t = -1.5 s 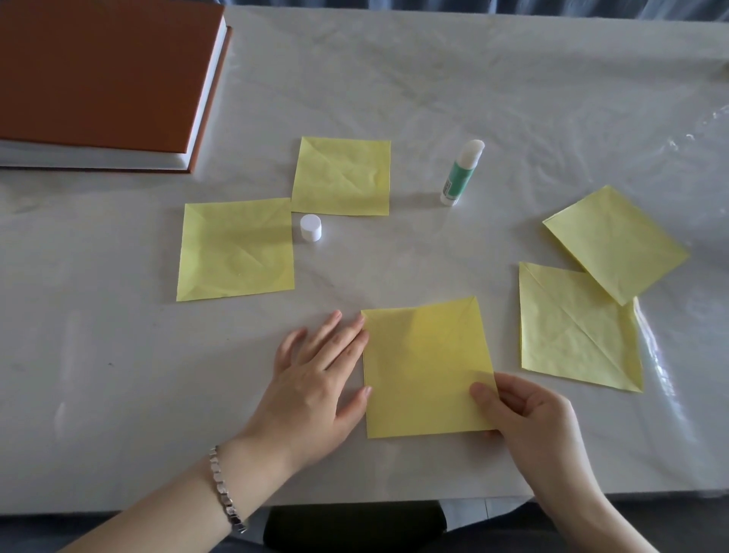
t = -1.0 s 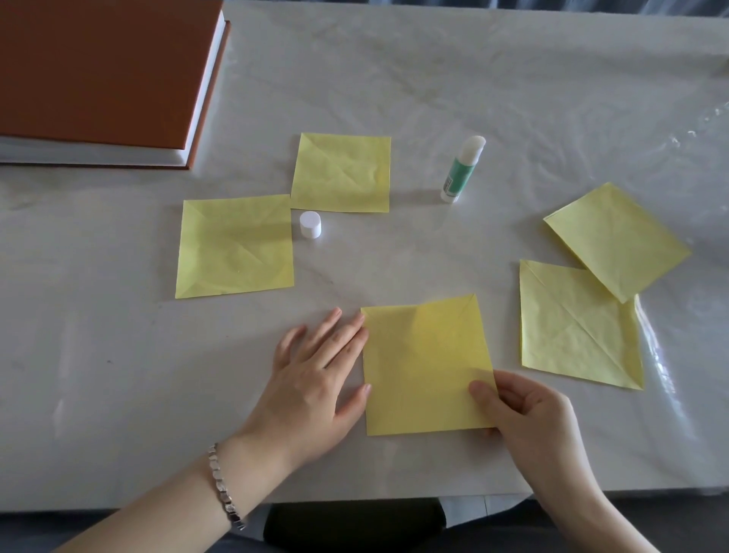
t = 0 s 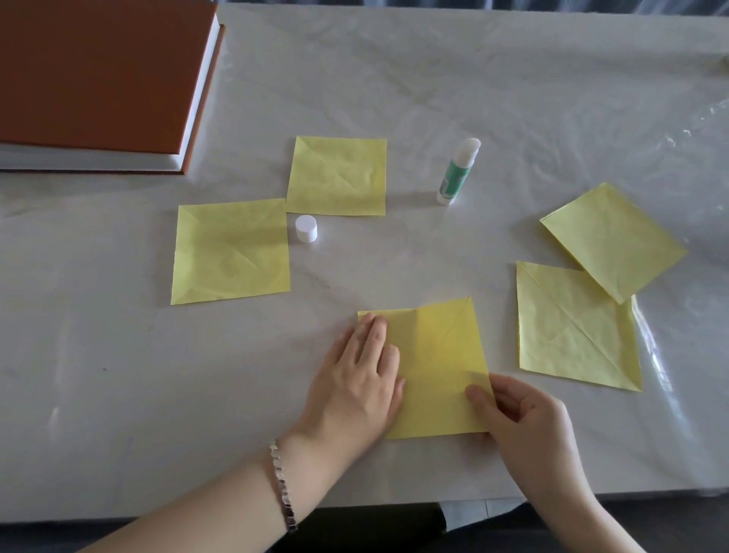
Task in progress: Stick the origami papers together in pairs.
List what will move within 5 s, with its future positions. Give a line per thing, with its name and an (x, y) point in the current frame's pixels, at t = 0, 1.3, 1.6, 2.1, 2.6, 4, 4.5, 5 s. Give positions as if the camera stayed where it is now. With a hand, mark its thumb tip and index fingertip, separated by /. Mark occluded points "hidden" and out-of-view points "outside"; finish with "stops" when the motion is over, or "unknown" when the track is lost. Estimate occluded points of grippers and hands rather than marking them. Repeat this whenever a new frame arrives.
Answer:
left hand: (397, 373)/(380, 355) (400, 367)/(395, 323) (401, 352)/(384, 317) (400, 368)/(388, 312) (445, 349)/(442, 303) (378, 366)/(376, 310) (382, 366)/(373, 318) (416, 295)/(401, 296)
right hand: (463, 389)/(461, 383) (473, 326)/(474, 312) (409, 364)/(403, 324) (457, 343)/(458, 312) (467, 351)/(465, 314) (396, 360)/(400, 322) (470, 362)/(471, 326) (473, 359)/(472, 316)

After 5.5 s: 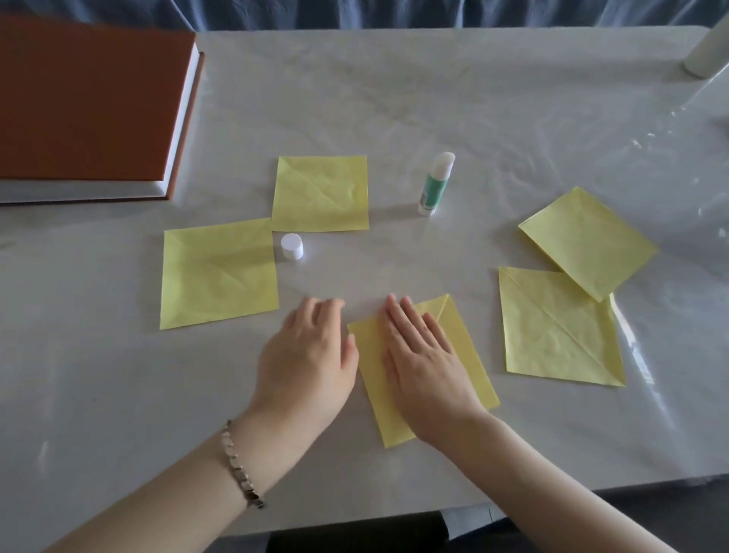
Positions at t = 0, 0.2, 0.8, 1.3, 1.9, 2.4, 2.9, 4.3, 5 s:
yellow origami paper square: (419, 368) (421, 367) (420, 367) (421, 366) (424, 367) (424, 363) (425, 367) (558, 333) (589, 331)
yellow origami paper square: (588, 242) (588, 242) (588, 242) (588, 242) (588, 242) (588, 242) (588, 242) (588, 242) (616, 229)
left hand: (345, 328)/(338, 312) (375, 350)/(376, 321) (380, 360)/(375, 327) (393, 369)/(383, 320) (417, 411)/(391, 326) (430, 409)/(441, 360) (394, 429)/(416, 397) (498, 301)/(509, 274) (539, 315)/(536, 263)
right hand: (388, 350)/(385, 316) (387, 352)/(384, 315) (445, 330)/(447, 298) (447, 329)/(450, 300) (445, 425)/(433, 375) (496, 440)/(485, 395) (467, 382)/(456, 360) (580, 298)/(584, 291) (636, 242)/(687, 234)

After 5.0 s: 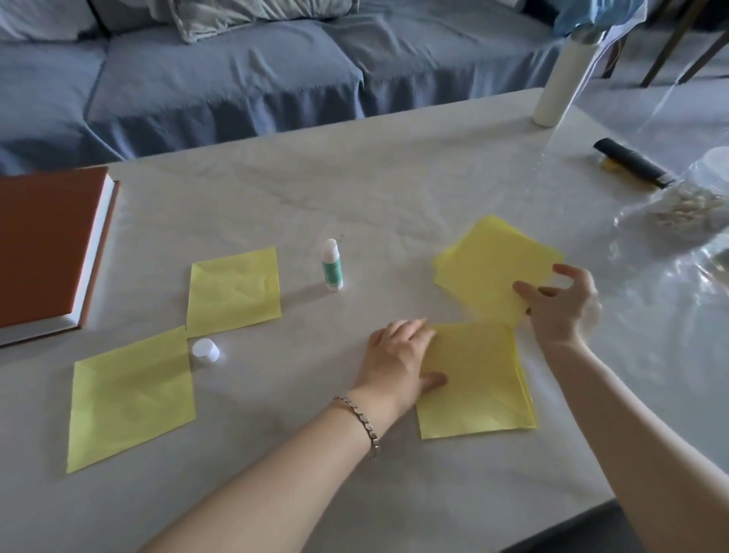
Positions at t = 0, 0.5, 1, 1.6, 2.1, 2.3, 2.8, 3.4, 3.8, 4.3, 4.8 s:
yellow origami paper square: (475, 377) (451, 379) stops
yellow origami paper square: (500, 269) (492, 257) (251, 425) (318, 395) (376, 400) (385, 412) (387, 427) (347, 462) (336, 467) stops
yellow origami paper square: (132, 396) (132, 396) (141, 387) (164, 424) (309, 465) (311, 458) (307, 463) (271, 491) hidden hidden hidden
left hand: (448, 365)/(438, 315) (372, 362)/(366, 330) (127, 417)/(103, 396) (137, 447)/(131, 428) (290, 471)/(277, 429) (293, 464)/(260, 385) (312, 498)/(285, 425) (259, 490)/(260, 434) (263, 501)/(272, 449) (266, 507)/(271, 457) (267, 506)/(271, 456)
right hand: (514, 280)/(553, 264) (523, 254)/(523, 265) (266, 401)/(273, 407) (338, 378)/(336, 391) (393, 383)/(394, 388) (401, 391)/(407, 401) (411, 409)/(406, 414) (373, 445)/(368, 448) (361, 449)/(358, 455) (358, 454)/(356, 454) (354, 458)/(355, 463)

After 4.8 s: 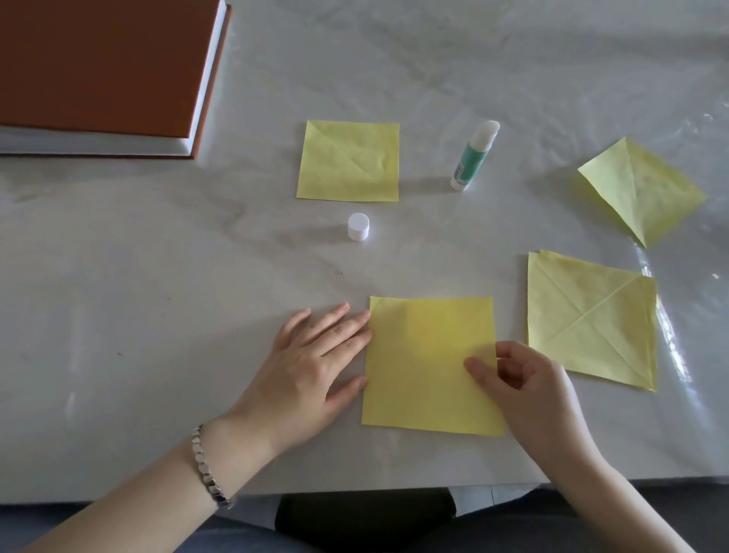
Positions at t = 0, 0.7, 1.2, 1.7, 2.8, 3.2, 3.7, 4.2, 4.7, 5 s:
left hand: (366, 374)/(368, 333) (389, 353)/(366, 349) (384, 355)/(387, 324) (397, 349)/(389, 318) (397, 350)/(394, 314) (398, 347)/(390, 313) (395, 354)/(388, 314) (444, 365)/(443, 321) (420, 333)/(421, 291) (426, 340)/(418, 291)
right hand: (461, 358)/(463, 363) (460, 361)/(464, 366) (462, 355)/(470, 357) (480, 321)/(476, 331) (478, 326)/(487, 323) (416, 341)/(404, 315) (468, 338)/(462, 305) (467, 341)/(462, 307) (469, 341)/(464, 306) (440, 366)/(425, 332)

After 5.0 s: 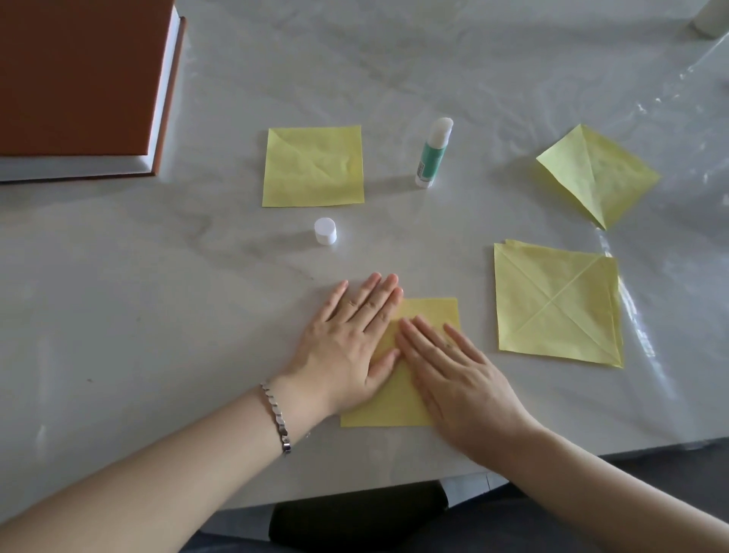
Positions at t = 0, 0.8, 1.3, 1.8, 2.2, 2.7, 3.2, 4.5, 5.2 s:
left hand: (399, 338)/(390, 290) (410, 366)/(397, 295) (423, 308)/(414, 270) (372, 314)/(369, 322) (355, 336)/(349, 289) (378, 349)/(365, 313) (375, 358)/(379, 310) (408, 370)/(370, 306) (392, 386)/(353, 307)
right hand: (415, 363)/(400, 330) (446, 365)/(434, 331) (454, 399)/(439, 364) (456, 317)/(462, 286) (432, 306)/(423, 298) (388, 352)/(379, 310) (426, 331)/(428, 305) (425, 375)/(407, 342) (426, 425)/(392, 391)

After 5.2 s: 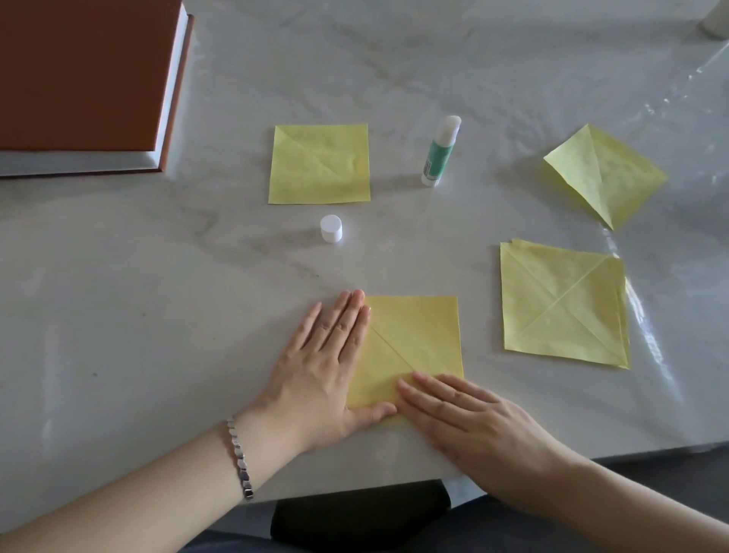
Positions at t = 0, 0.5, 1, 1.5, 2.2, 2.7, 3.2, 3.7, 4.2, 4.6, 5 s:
yellow origami paper square: (402, 358) (404, 360) (404, 361) (565, 308) (577, 290) stops
yellow origami paper square: (320, 164) (320, 164) (320, 164) (320, 164) (320, 164) (320, 164) (320, 164) (319, 162) (348, 176) (415, 335) (363, 346)
yellow origami paper square: (604, 174) (604, 174) (604, 174) (604, 174) (618, 163) (494, 239) (397, 255) (424, 253) (502, 205) (495, 277) (438, 331)
left hand: (397, 383)/(358, 305) (394, 406)/(357, 311) (388, 404)/(365, 316) (484, 284)/(499, 286) (495, 244)/(488, 212) (472, 229)/(475, 217) (329, 184)/(308, 182) (298, 181)/(270, 170) (302, 201)/(282, 181) (382, 339)/(364, 311) (356, 358)/(354, 336)
right hand: (431, 424)/(397, 390) (464, 393)/(448, 381) (425, 303)/(429, 301) (581, 259)/(589, 253) (598, 184)/(596, 192) (541, 263)/(528, 251) (441, 239)/(434, 248) (465, 244)/(457, 243) (547, 216)/(540, 216) (540, 282)/(532, 281) (480, 328)/(480, 318)

